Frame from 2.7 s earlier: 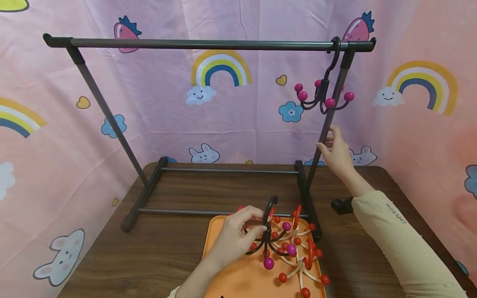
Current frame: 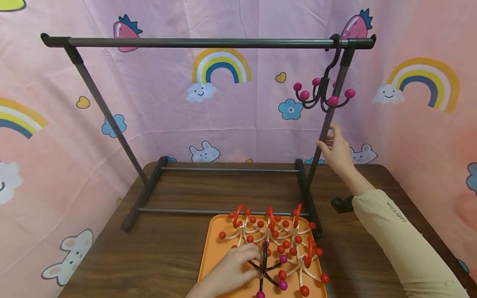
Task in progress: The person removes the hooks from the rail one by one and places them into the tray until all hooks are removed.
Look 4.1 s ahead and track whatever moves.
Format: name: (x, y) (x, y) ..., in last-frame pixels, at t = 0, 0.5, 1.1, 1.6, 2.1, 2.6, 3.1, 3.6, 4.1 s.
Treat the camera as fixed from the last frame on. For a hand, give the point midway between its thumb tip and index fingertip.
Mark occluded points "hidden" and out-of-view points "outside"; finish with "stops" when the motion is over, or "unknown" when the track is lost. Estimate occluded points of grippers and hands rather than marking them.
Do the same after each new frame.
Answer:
black multi-arm hook with magenta ball tips: (323, 87) (323, 87) (323, 87) (323, 87) (323, 87) (324, 86) (317, 84) (306, 70) (282, 86)
left hand: (256, 269) (250, 221) (275, 153) (307, 98) (317, 65) (330, 63) (321, 56) (303, 38) (278, 55)

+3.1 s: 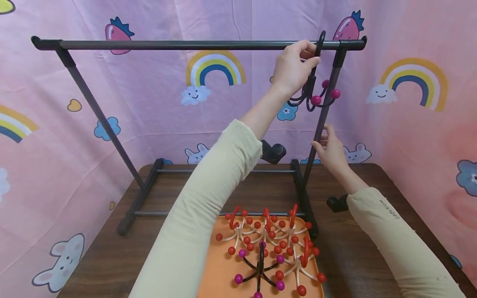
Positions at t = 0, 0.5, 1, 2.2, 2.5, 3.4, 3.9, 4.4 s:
black multi-arm hook with magenta ball tips: (310, 85) (299, 71) (276, 88) (235, 180) (227, 199) (218, 244) (216, 252) hidden
left hand: (313, 57) (295, 39) (270, 57) (223, 167) (215, 186) (208, 233) (204, 244) unknown

